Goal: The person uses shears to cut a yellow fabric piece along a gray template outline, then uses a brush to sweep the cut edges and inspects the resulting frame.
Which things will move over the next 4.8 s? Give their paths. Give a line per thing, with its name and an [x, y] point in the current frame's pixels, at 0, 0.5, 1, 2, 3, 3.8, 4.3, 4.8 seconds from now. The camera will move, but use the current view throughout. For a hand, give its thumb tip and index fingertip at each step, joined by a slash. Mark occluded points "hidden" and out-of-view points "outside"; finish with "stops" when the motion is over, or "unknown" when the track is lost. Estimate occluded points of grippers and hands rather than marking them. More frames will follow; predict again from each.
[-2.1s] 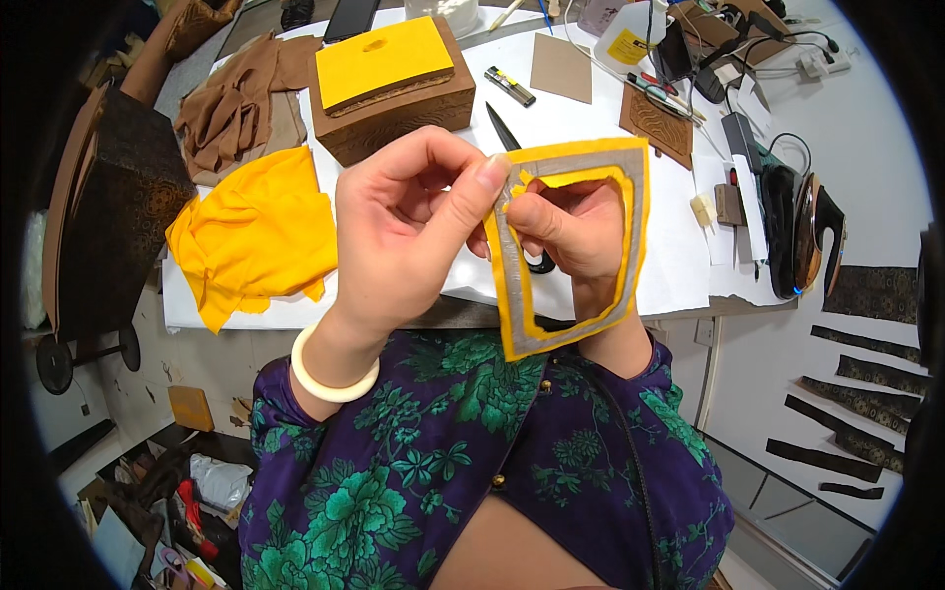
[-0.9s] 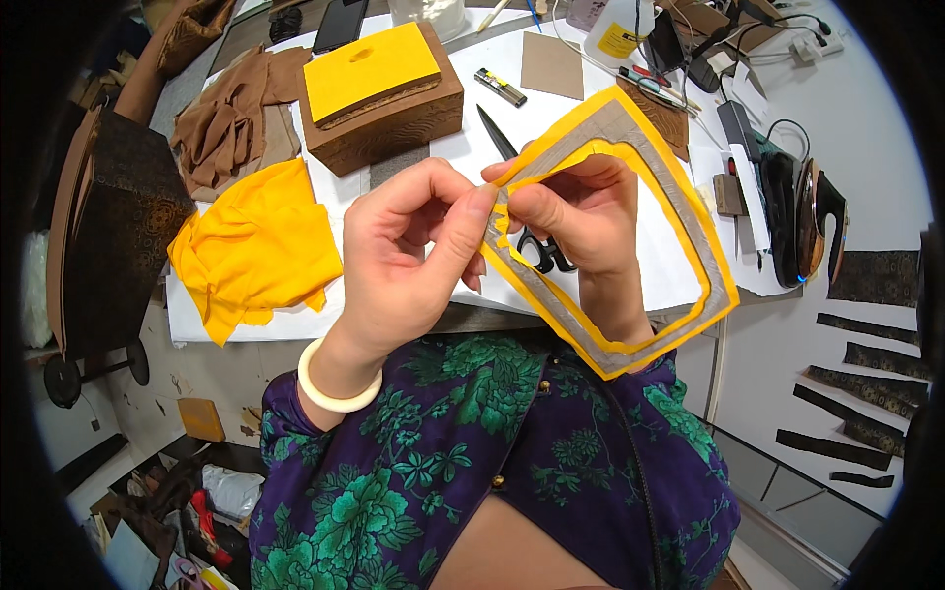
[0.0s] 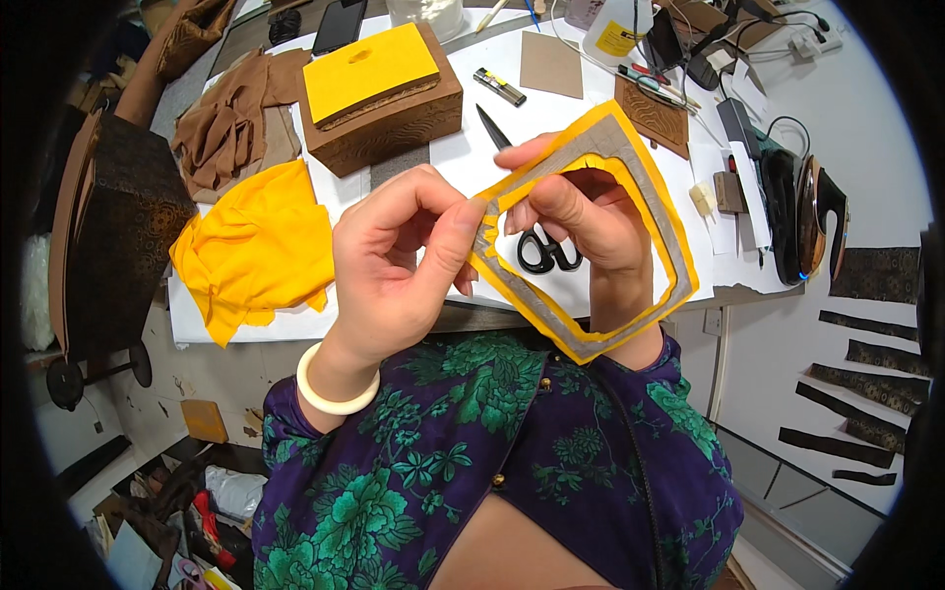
yellow fabric frame with gray template: [582, 233] [578, 228] [577, 228] [551, 185] [531, 181] [602, 201] [582, 221] [601, 247]
left hand: [476, 214]/[470, 231] [479, 209]/[475, 209] [483, 224]/[478, 226] [453, 225]/[439, 226] [460, 234]/[443, 234] [458, 216]/[467, 224] [462, 161]/[461, 161] [479, 166]/[480, 173]
right hand: [532, 177]/[499, 165] [520, 192]/[491, 164] [529, 183]/[502, 173] [626, 118]/[621, 97] [536, 179]/[581, 207] [501, 192]/[498, 135] [496, 227]/[489, 180] [498, 209]/[496, 172]

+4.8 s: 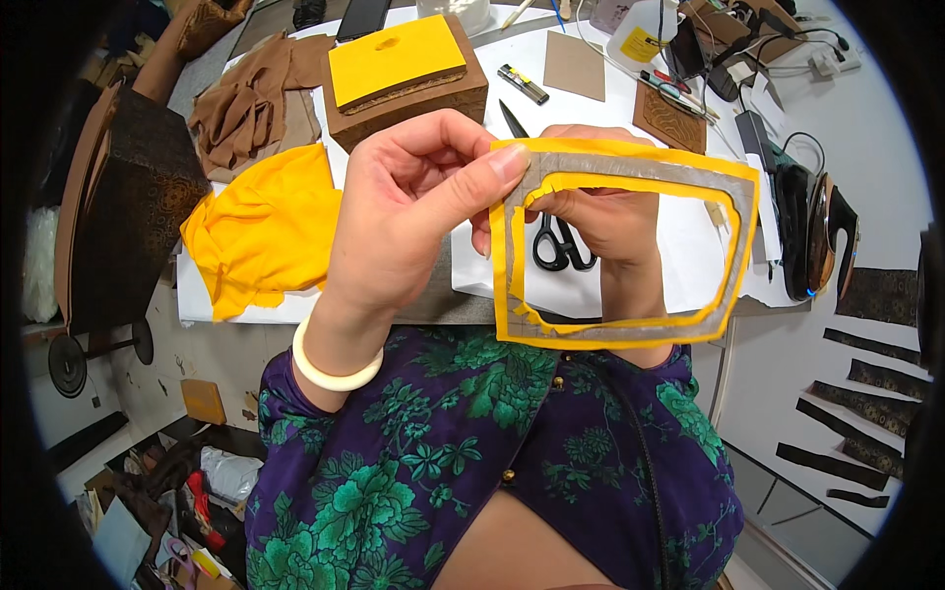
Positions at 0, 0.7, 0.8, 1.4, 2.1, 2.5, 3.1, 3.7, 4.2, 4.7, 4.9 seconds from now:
yellow fabric frame with gray template: [623, 243] [621, 251] [620, 250] [618, 214] [583, 194] [579, 209] [566, 215] [574, 216] [602, 175] [599, 198] [602, 203]
left hand: [511, 155]/[509, 164] [480, 160]/[488, 168] [483, 161]/[490, 171] [499, 179]/[492, 175] [464, 165]/[469, 169] [459, 162]/[463, 169] [456, 165]/[459, 176] [443, 165]/[452, 174] [475, 174]/[477, 190] [481, 188]/[478, 206] [479, 193]/[475, 212]
right hand: [523, 200]/[523, 164] [515, 213]/[523, 162] [514, 211]/[522, 161] [517, 195]/[525, 159] [508, 173]/[496, 165] [490, 181]/[483, 177] [487, 208]/[487, 194] [506, 179]/[496, 138] [507, 176]/[498, 151] [521, 177]/[507, 149] [528, 166]/[513, 143]

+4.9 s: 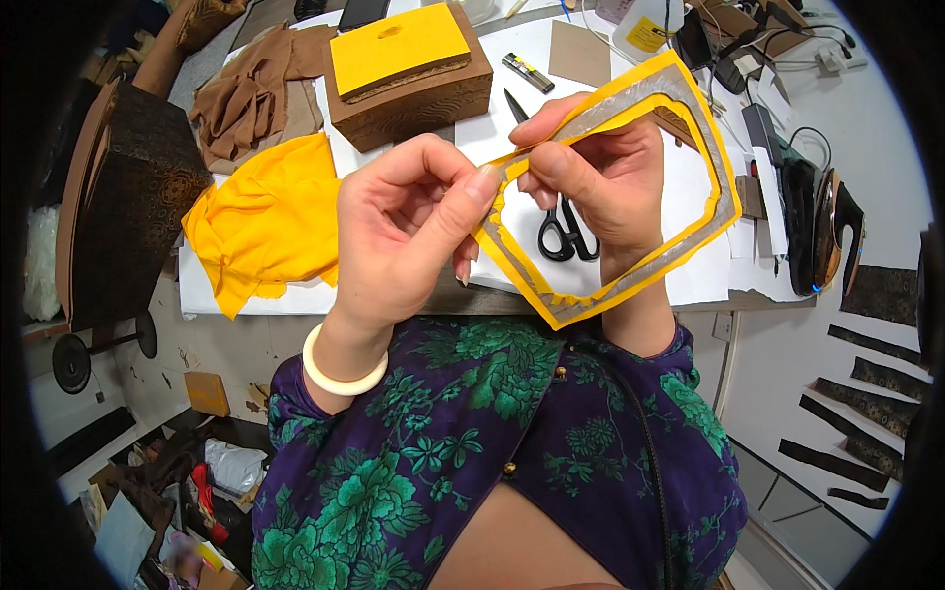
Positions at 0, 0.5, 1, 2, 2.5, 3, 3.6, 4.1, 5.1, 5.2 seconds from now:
yellow fabric frame with gray template: [611, 192] [586, 220] [586, 222] [567, 210] [578, 205] [579, 218] [607, 247] [589, 219] [572, 243] [570, 240]
left hand: [485, 180]/[480, 200] [491, 178]/[488, 193] [476, 173]/[482, 194] [507, 189]/[499, 202] [493, 169]/[493, 163] [517, 164]/[513, 172] [511, 178]/[511, 186] [505, 185]/[501, 190] [507, 145]/[510, 155] [504, 144]/[506, 153]
right hand: [535, 153]/[520, 130] [534, 189]/[522, 143] [549, 163]/[533, 124] [539, 176]/[541, 123] [520, 207]/[519, 186] [520, 197]/[521, 184] [520, 199]/[512, 168] [523, 176]/[503, 152] [514, 190]/[485, 168] [507, 185]/[490, 173]

